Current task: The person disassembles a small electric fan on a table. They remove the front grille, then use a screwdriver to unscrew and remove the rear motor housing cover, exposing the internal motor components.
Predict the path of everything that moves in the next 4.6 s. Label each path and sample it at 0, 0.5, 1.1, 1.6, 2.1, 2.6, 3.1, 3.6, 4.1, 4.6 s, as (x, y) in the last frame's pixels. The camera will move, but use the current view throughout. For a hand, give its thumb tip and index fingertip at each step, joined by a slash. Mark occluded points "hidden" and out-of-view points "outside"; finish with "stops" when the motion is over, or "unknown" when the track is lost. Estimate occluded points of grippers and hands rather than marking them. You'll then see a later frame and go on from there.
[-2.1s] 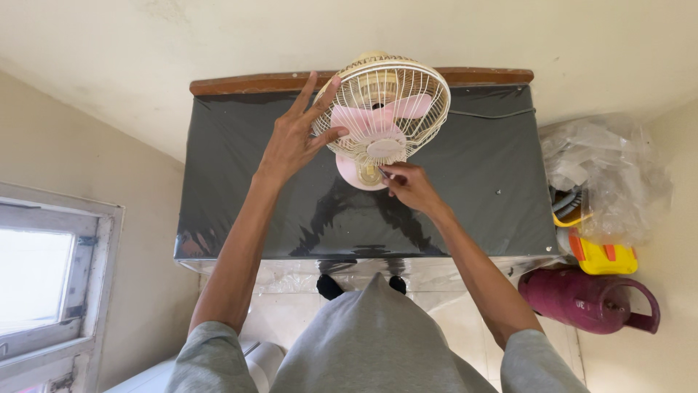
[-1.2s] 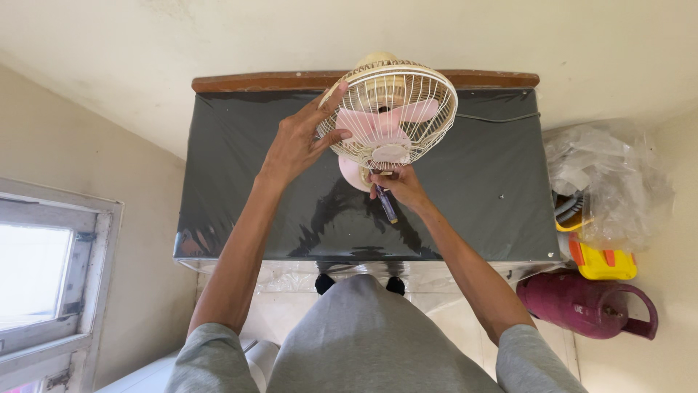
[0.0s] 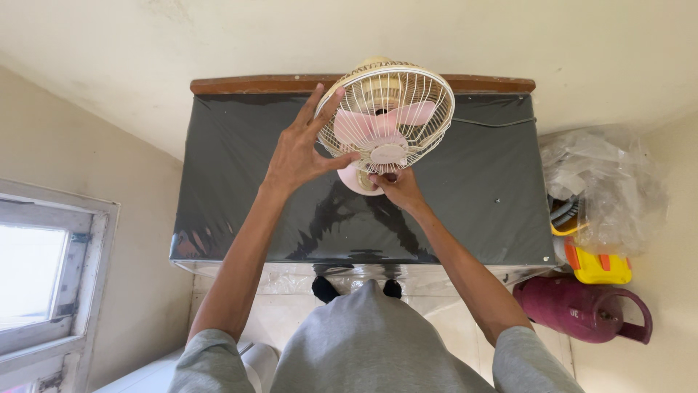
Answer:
white wire front grille: (386, 124) (386, 124) (385, 123) (385, 124) (395, 149) (388, 195) (381, 204) (343, 211) (288, 206) (229, 172)
left hand: (361, 163)/(341, 90) (364, 160)/(338, 92) (364, 161)/(337, 92) (366, 164)/(341, 97) (373, 187)/(339, 125) (318, 174)/(336, 171) (313, 183)/(300, 163) (275, 192)/(291, 178) (220, 196)/(242, 175) (168, 177)/(174, 155)
right hand: (370, 178)/(371, 170) (375, 180)/(376, 179) (427, 187)/(430, 177) (443, 146)/(444, 127) (461, 161)/(457, 134) (464, 185)/(438, 165) (458, 197)/(434, 178) (408, 211)/(405, 172) (350, 197)/(354, 159) (304, 153)/(303, 125)

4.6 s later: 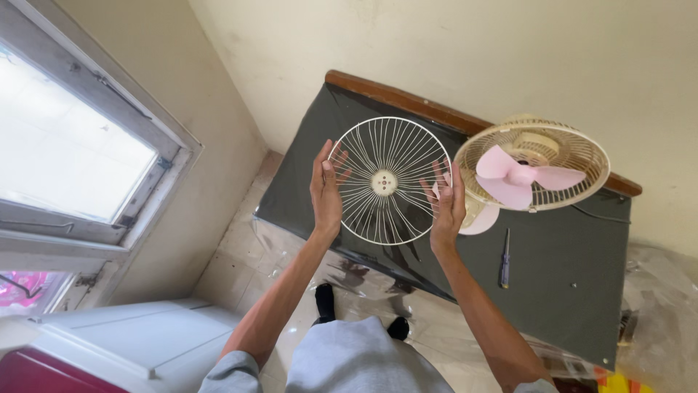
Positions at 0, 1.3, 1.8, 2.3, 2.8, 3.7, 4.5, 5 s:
white wire front grille: (387, 181) (353, 131) (352, 128) (347, 124) (343, 121) (352, 121) stops
left hand: (325, 162)/(330, 143) (309, 102)/(304, 90) (323, 110)/(308, 90) (318, 102)/(309, 83) (318, 98)/(308, 79) (389, 199)/(388, 179) (513, 187)/(509, 179) (515, 172)/(506, 179)
right hand: (450, 189)/(455, 163) (391, 124)/(399, 107) (377, 118)/(391, 101) (370, 119)/(381, 101) (365, 119)/(377, 101) (441, 230)/(448, 209) (564, 194)/(592, 178) (570, 196)/(569, 186)

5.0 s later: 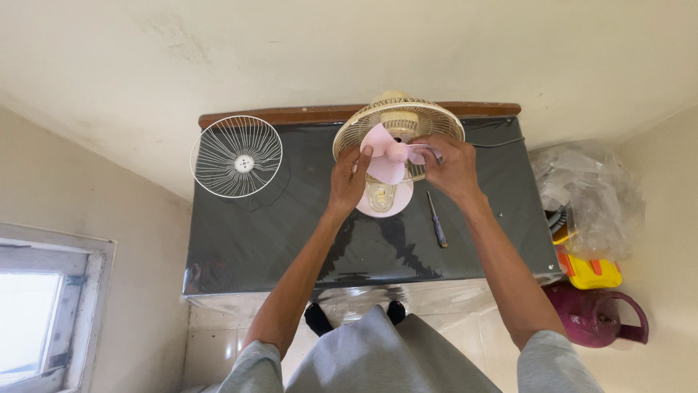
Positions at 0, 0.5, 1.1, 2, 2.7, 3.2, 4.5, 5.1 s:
left hand: (369, 149)/(371, 156) (383, 164)/(362, 135) (373, 166)/(367, 149) (375, 160)/(372, 149) (373, 167)/(370, 160) (378, 169)/(373, 154) (365, 169)/(360, 154) (371, 169)/(364, 156)
right hand: (423, 148)/(416, 140) (424, 158)/(418, 144) (416, 164)/(413, 155) (394, 171)/(394, 160) (428, 166)/(429, 159) (428, 170)/(430, 162) (411, 179)/(414, 177) (419, 187)/(419, 180)

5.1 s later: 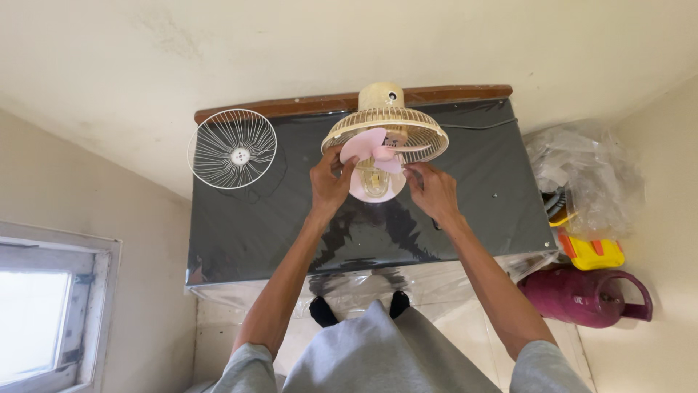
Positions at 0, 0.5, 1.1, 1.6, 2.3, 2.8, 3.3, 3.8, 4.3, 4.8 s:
small cream plastic piece: hidden hidden hidden hidden (341, 183) (333, 191) (347, 199) (318, 195) (271, 199) (244, 202)
left hand: (356, 157)/(349, 144) (344, 157)/(337, 145) (361, 189)/(362, 181) (367, 188)/(366, 183) (331, 187)/(332, 180) (309, 199)/(305, 191) (323, 210)/(319, 198) (300, 211)/(298, 203) (251, 211)/(247, 204) (219, 209)/(215, 204)
right hand: (407, 173)/(407, 166) (409, 171)/(408, 163) (384, 186)/(383, 178) (374, 187)/(375, 181) (339, 184)/(340, 179) (329, 192)/(329, 187) (341, 206)/(341, 198) (308, 204)/(305, 196) (255, 204)/(255, 199) (224, 204)/(223, 199)

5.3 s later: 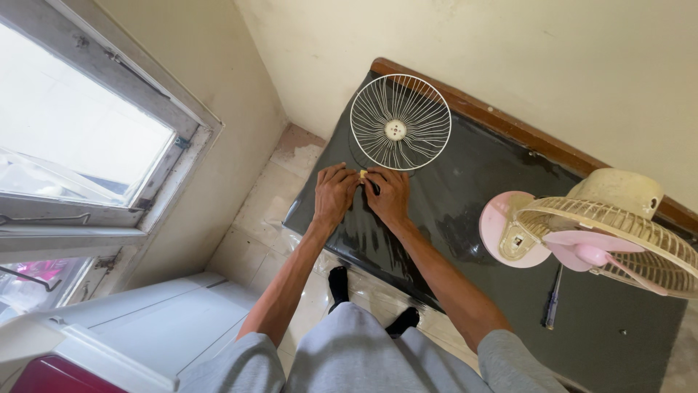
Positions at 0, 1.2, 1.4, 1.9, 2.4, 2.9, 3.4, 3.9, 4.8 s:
cream and pink table fan: (589, 231) (589, 231) (589, 231) (589, 231) (598, 243) (593, 241) (587, 237) (551, 213) (584, 238)
left hand: (357, 182)/(356, 175) (407, 227)/(410, 219) (445, 249)/(451, 241) (574, 287)/(570, 252) (599, 268)/(592, 253) (590, 242)/(603, 220) (587, 227)/(591, 193) (509, 260)/(520, 228) (604, 224)/(604, 204)
right hand: (365, 181)/(367, 175) (446, 240)/(452, 236) (497, 267)/(504, 262) (655, 334)/outside outside outside (697, 339)/outside (568, 272)/(571, 258) outside/(681, 276)

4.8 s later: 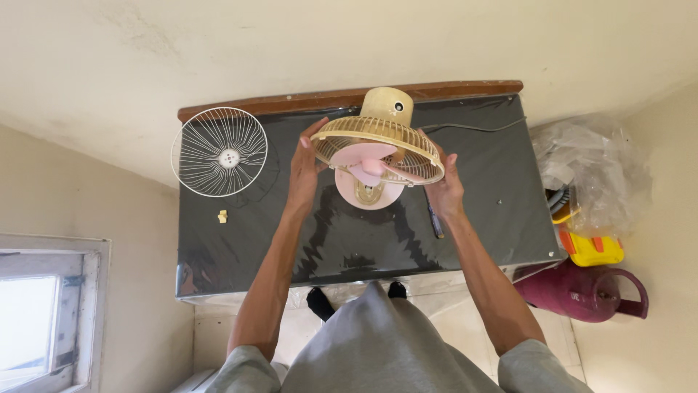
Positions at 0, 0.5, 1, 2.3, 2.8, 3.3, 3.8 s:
cream and pink table fan: (377, 147) (379, 150) (376, 155) (359, 145) (363, 141) (363, 137) (359, 141)
left hand: (304, 139)/(324, 121) (313, 118)/(335, 111) (319, 101)/(345, 100) (335, 156)/(327, 139) (331, 143)/(334, 122) (326, 127)/(342, 127) (298, 140)/(321, 129)
right hand: (455, 154)/(419, 136) (446, 180)/(419, 152) (420, 203)/(412, 168) (399, 141)/(408, 107) (396, 158)/(419, 119) (386, 174)/(423, 141) (390, 184)/(422, 140)

